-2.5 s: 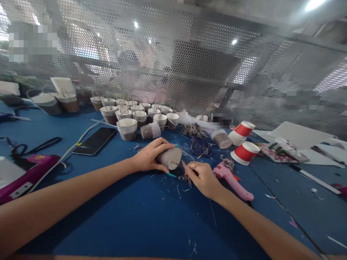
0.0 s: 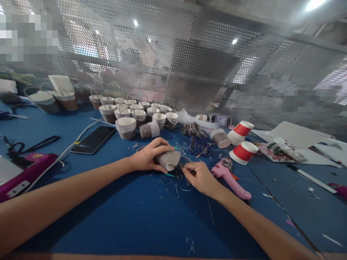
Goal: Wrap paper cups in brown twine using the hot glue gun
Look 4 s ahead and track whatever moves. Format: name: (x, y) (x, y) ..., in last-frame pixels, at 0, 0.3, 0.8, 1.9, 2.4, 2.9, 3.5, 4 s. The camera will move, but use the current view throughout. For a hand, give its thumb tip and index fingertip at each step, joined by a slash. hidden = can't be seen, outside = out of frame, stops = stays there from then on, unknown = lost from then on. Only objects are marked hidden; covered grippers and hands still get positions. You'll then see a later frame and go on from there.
twine-wrapped paper cup: (169, 160) (169, 160) (170, 157) (164, 146) (163, 145) (161, 141) (156, 140) (168, 136)
left hand: (167, 173)/(176, 149) (167, 173)/(177, 150) (168, 172)/(176, 146) (164, 162)/(160, 129) (166, 160)/(162, 131) (167, 154)/(163, 129) (162, 141)/(155, 132) (174, 144)/(169, 126)
right hand: (183, 169)/(190, 180) (183, 169)/(191, 179) (183, 165)/(190, 175) (185, 164)/(189, 153) (184, 178)/(180, 148) (185, 160)/(190, 163) (182, 165)/(185, 169) (181, 163)/(184, 168)

